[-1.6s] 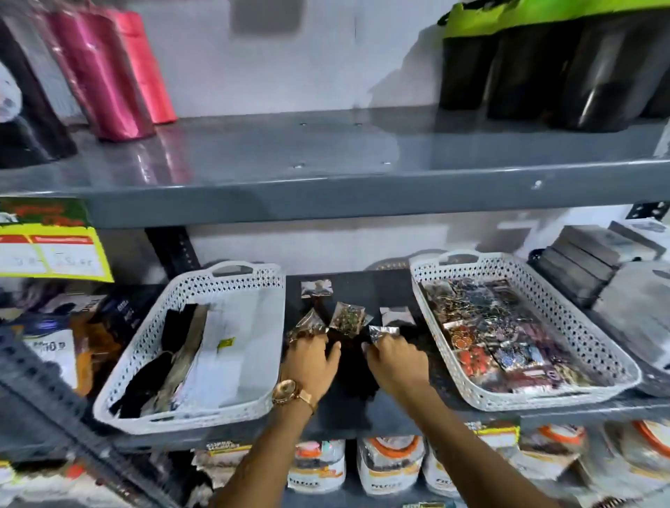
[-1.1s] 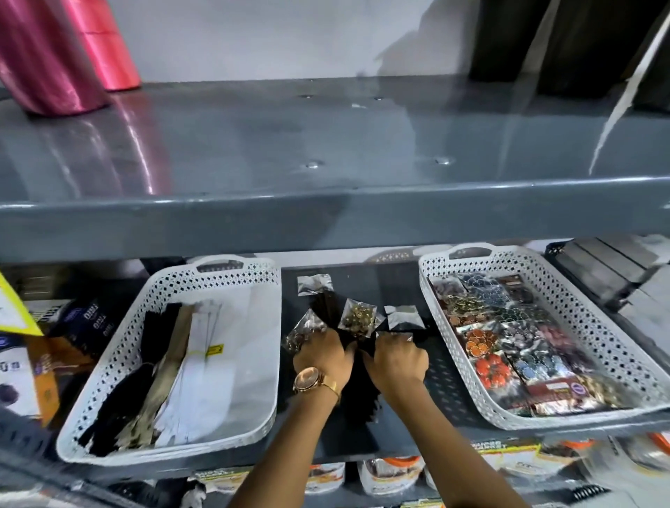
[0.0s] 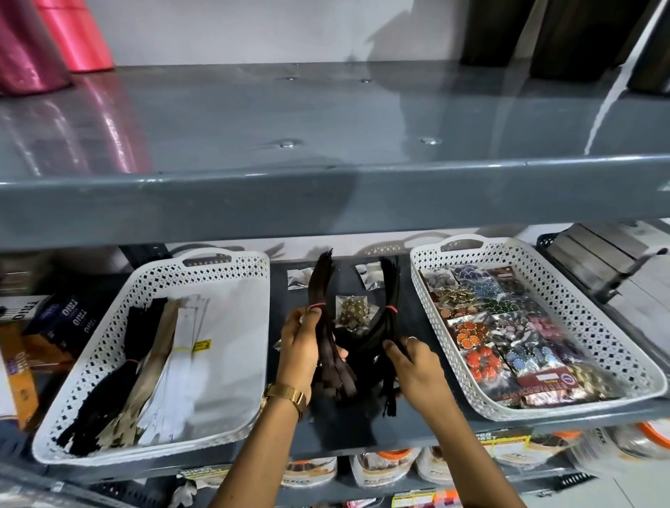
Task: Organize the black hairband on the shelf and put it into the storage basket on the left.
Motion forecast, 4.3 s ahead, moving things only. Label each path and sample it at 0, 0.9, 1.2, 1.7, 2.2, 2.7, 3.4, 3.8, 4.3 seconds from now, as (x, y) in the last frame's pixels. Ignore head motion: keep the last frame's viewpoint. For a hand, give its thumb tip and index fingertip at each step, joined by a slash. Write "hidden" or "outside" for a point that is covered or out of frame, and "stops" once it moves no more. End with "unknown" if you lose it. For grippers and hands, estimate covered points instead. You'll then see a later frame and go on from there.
dark brown zipper-like band bundle: (323, 327) (344, 326) (279, 317) (280, 324) (309, 321) (284, 322) (280, 325) (287, 327) (318, 335)
black zipper-like band bundle: (387, 330) (365, 364) (303, 355) (304, 354) (329, 353) (311, 353) (307, 354) (313, 357) (339, 347)
packet of pale pink accessories: (299, 278) (299, 278) (299, 278) (299, 278) (301, 276) (302, 276) (363, 313) stops
packet of light blue accessories: (371, 275) (371, 275) (371, 275) (371, 275) (371, 275) (371, 275) (371, 273) (387, 288) (408, 307)
packet of gold accessories: (353, 312) (353, 312) (353, 312) (367, 309) hidden hidden (421, 340) stops
packet of brown accessories: (295, 337) (295, 337) (295, 337) (314, 324) (376, 339) (381, 352) stops
left hand: (317, 310)/(320, 319) (346, 318)/(351, 308) (280, 304)/(284, 301) (286, 310)/(290, 305) (316, 307)/(321, 305) (283, 304)/(288, 304) (277, 308)/(284, 308) (288, 308)/(292, 311) (321, 306)/(317, 318)
right hand: (385, 341)/(391, 364) (357, 352)/(342, 358) (337, 313)/(333, 319) (311, 327)/(330, 294) (373, 346)/(383, 303) (291, 296)/(295, 275) (354, 289)/(361, 278) (364, 293)/(373, 288) (357, 317)/(361, 297)

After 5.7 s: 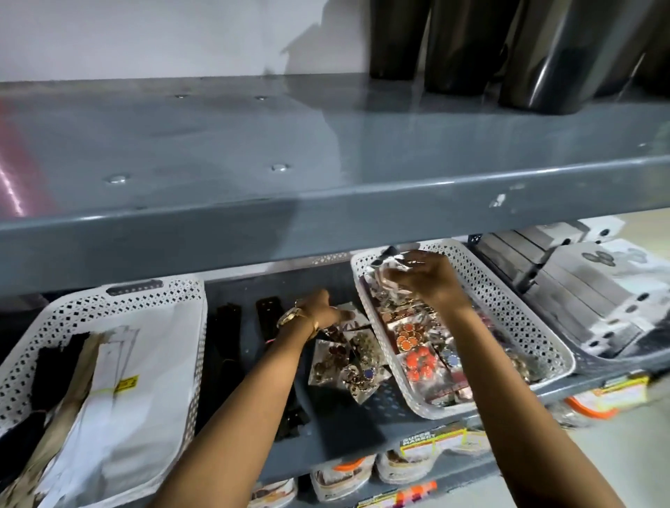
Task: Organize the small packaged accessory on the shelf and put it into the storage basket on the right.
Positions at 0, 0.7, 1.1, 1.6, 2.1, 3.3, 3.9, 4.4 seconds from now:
packet of pale pink accessories: (395, 268) (459, 338) (461, 355) hidden hidden (468, 354) stops
packet of light blue accessories: (351, 316) (443, 376) (432, 371) (422, 366) stops
packet of gold accessories: (364, 348) (364, 348) (364, 348) (364, 348) (365, 353) (444, 325) stops
packet of dark blue stone accessories: (363, 378) (363, 378) (363, 378) (363, 378) (362, 382) (408, 335) stops
packet of brown accessories: (329, 363) (329, 363) (329, 363) (329, 363) hidden hidden (317, 367) (334, 299)
packet of maroon and gold accessories: hidden (355, 328) (355, 328) (355, 328) (355, 328) hidden (340, 334) (365, 267)
left hand: (354, 318)/(327, 302) (435, 334)/(450, 326) (425, 372)/(429, 355) (334, 347)/(310, 341) (367, 392)/(350, 379) (387, 288)/(379, 301) (325, 367)/(310, 359) (333, 298)/(331, 283)
right hand: (389, 275)/(399, 262) (470, 349)/(458, 345) (472, 365)/(465, 349) (384, 313)/(367, 305) (357, 339)/(349, 330) (433, 295)/(434, 286) (337, 315)/(319, 313) (376, 259)/(370, 248)

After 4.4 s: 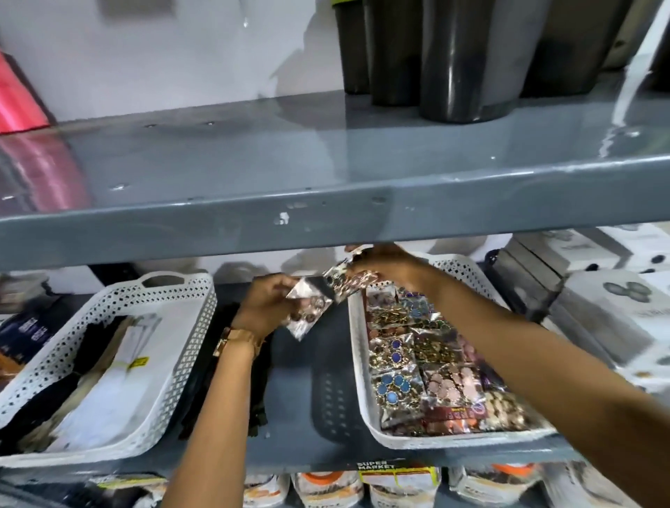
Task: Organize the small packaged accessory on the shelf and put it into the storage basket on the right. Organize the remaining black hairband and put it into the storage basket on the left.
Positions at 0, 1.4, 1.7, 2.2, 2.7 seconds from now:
dark brown zipper-like band bundle: (207, 372) (207, 372) (217, 342) (217, 334) (130, 373)
black zipper-like band bundle: (259, 382) (259, 382) (190, 362) (175, 350) (23, 378)
packet of maroon and gold accessories: (348, 279) (368, 300) stops
left hand: (307, 307)/(303, 292) (276, 299)/(276, 278) (223, 366)/(221, 349) (212, 342)/(226, 317) (120, 351)/(141, 338)
right hand: (354, 272)/(350, 260) (335, 275)/(337, 269) (242, 335)/(261, 339) (248, 326)/(274, 324) (142, 338)/(164, 316)

